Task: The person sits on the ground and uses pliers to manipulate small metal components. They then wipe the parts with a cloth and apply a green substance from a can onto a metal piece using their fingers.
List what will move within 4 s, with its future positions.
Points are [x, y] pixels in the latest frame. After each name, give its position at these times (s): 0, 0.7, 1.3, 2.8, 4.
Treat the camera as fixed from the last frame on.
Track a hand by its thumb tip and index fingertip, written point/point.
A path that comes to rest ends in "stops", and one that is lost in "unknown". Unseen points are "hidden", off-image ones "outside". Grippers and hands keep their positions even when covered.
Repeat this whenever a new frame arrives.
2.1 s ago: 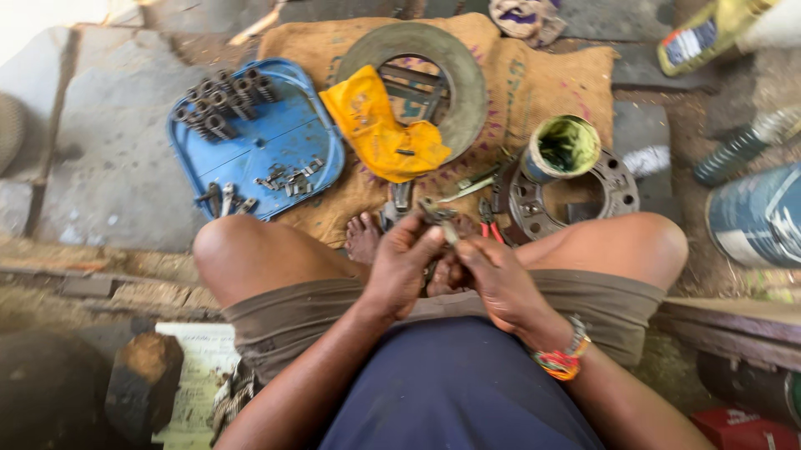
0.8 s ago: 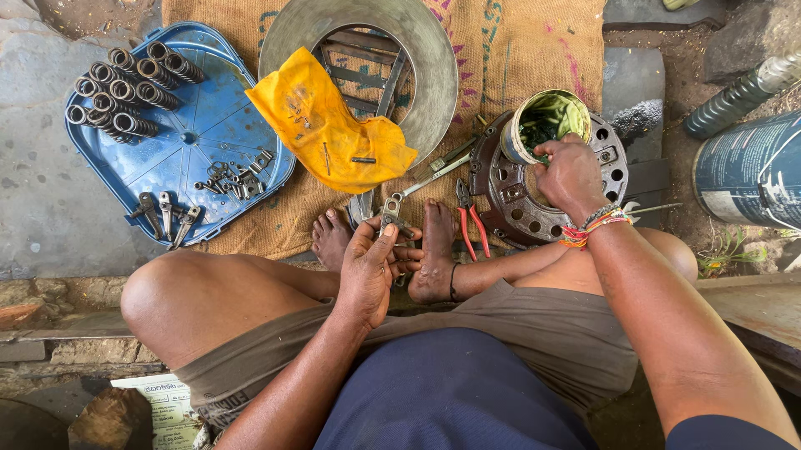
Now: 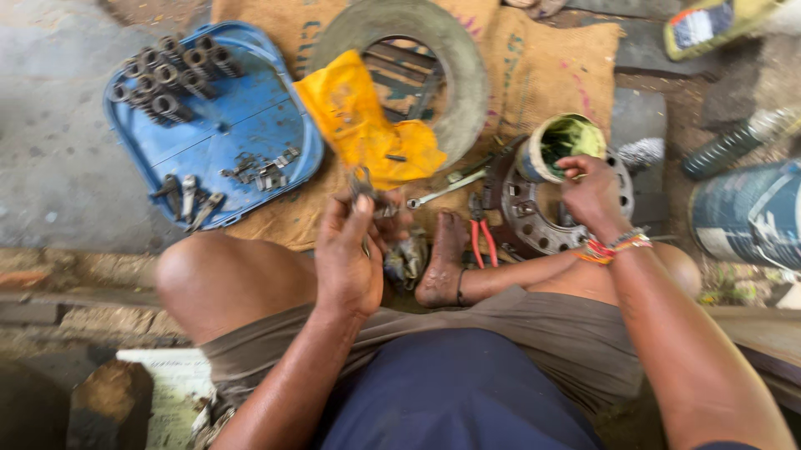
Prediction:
metal lever with eye hole: [362, 190] [329, 80] [366, 101] [365, 109] [364, 108]
yellow cloth: [365, 125] [373, 118] [385, 109] [387, 107] [397, 130]
left hand: [363, 198]/[369, 191] [347, 90]/[335, 89] [368, 122]/[354, 110] [359, 133]/[353, 120] [362, 129]/[352, 115]
right hand: [570, 180]/[562, 165] [398, 165]/[392, 121] [392, 168]/[387, 129] [393, 143]/[383, 112] [407, 124]/[396, 105]

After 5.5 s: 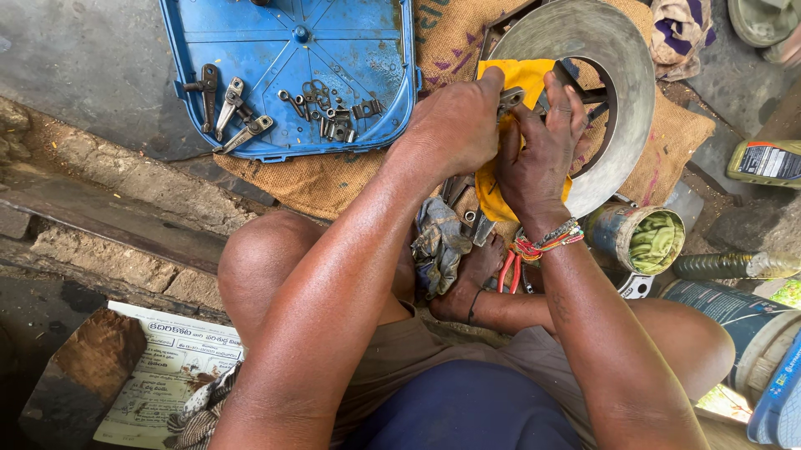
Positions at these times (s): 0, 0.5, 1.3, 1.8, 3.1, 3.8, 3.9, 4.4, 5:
metal lever with eye hole: [508, 100] [510, 97] [509, 92] [509, 90] [509, 86] stops
yellow cloth: [501, 140] [500, 156] [511, 128] [504, 144] stops
left hand: [485, 127]/[484, 91] [492, 126]/[484, 87] [480, 130]/[480, 85] [482, 126]/[480, 85] [489, 128]/[480, 80] [483, 118]/[479, 74] stops
right hand: [512, 125]/[511, 112] [509, 119]/[519, 111] [520, 168]/[503, 134] [524, 141]/[511, 107] [528, 119]/[517, 98] [541, 132]/[525, 103] [547, 130]/[532, 105] [549, 136]/[533, 104] [530, 140]/[507, 108]

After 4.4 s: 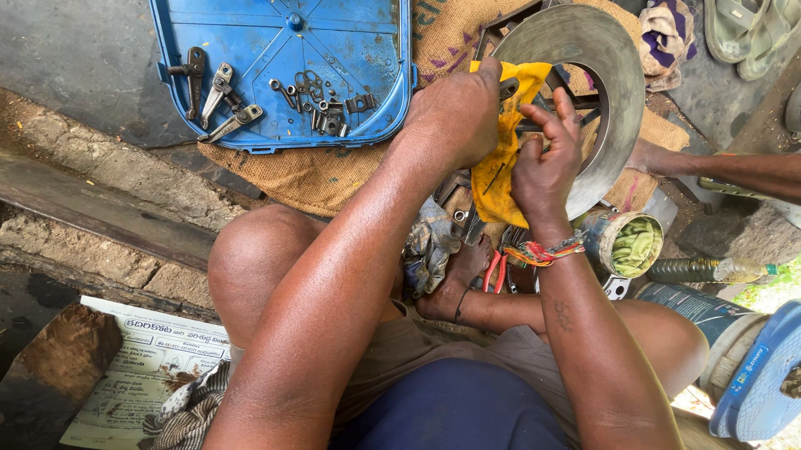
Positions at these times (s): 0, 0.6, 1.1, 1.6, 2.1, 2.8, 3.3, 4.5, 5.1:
yellow cloth: [501, 148] [496, 149] [494, 162] [494, 162] [494, 162] [500, 133] [497, 150] [491, 152] [488, 156]
right hand: [539, 141]/[525, 109] [522, 144]/[501, 112] [506, 114]/[515, 106] [518, 104]/[517, 98] [506, 112]/[514, 106] [511, 163]/[499, 135] [523, 148]/[512, 120] [517, 140]/[503, 109] [511, 136]/[496, 106]

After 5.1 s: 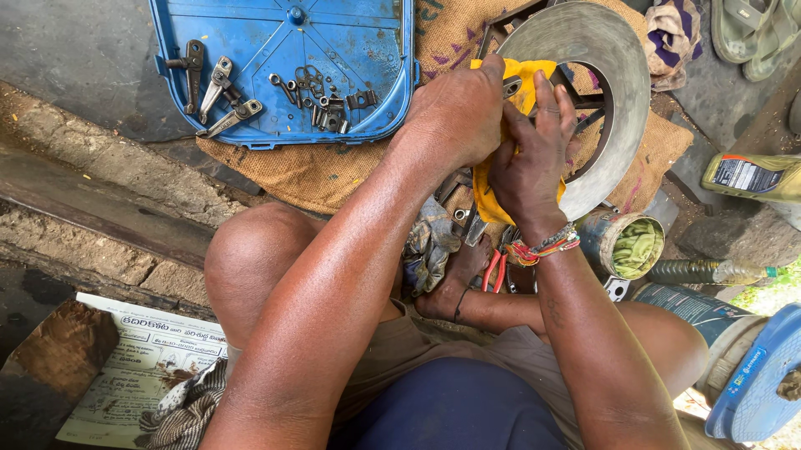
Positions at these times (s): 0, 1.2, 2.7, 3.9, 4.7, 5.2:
left hand: [489, 130]/[484, 77] [476, 122]/[482, 77] [478, 121]/[480, 77] [481, 116]/[478, 75] [478, 115]/[480, 75] [487, 118]/[489, 68]
right hand: [516, 136]/[502, 105] [518, 139]/[515, 95] [526, 142]/[512, 107] [520, 135]/[508, 108] [525, 132]/[515, 107] [510, 132]/[502, 110]

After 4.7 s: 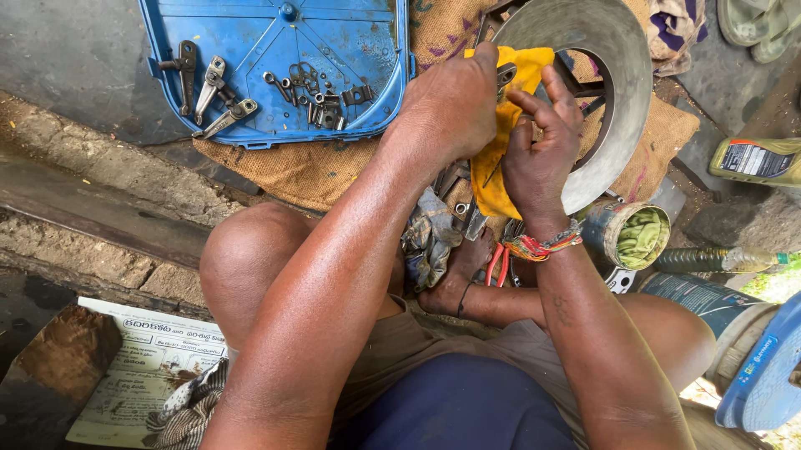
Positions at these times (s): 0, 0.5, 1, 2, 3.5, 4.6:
metal lever with eye hole: [504, 75] [512, 60] [512, 68] [545, 53] [548, 60] [538, 55]
yellow cloth: [496, 140] [492, 154] [508, 158] stops
tiny metal pin: hidden hidden hidden [615, 114] [575, 103] [568, 101]
left hand: [475, 107]/[475, 66] [483, 109]/[483, 58] [481, 102]/[483, 63] [537, 82]/[541, 49] [570, 95]/[554, 55] [547, 83]/[541, 49]
right hand: [524, 122]/[512, 97] [509, 123]/[500, 101] [530, 117]/[522, 94] [635, 118]/[629, 117] [584, 125]/[588, 103] [582, 113]/[574, 99]

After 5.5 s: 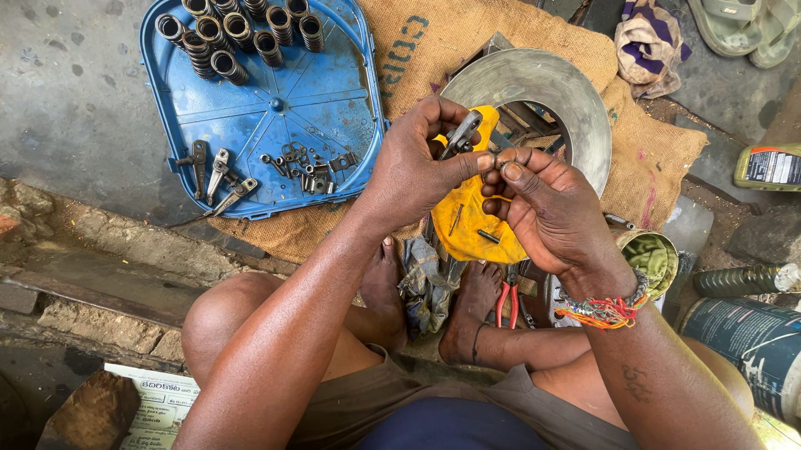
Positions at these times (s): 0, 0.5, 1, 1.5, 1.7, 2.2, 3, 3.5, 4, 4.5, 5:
metal lever with eye hole: [461, 134] [463, 136] [462, 138] [463, 136] [463, 140] [463, 145] [464, 150] [472, 155] [478, 160] stops
left hand: [490, 160]/[469, 123] [488, 163]/[469, 124] [490, 167]/[467, 126] [489, 155]/[467, 124] [488, 160]/[469, 129] [485, 169]/[468, 131] [485, 169]/[468, 138] [479, 174]/[477, 152] [483, 180]/[481, 149] [483, 182]/[483, 152] [488, 183]/[488, 155]
right hand: [512, 171]/[501, 163] [510, 173]/[499, 161] [508, 173]/[499, 163] [497, 178]/[495, 170] [497, 177]/[492, 170] [513, 168]/[504, 166] [503, 178]/[495, 167] [506, 169]/[496, 162] stops

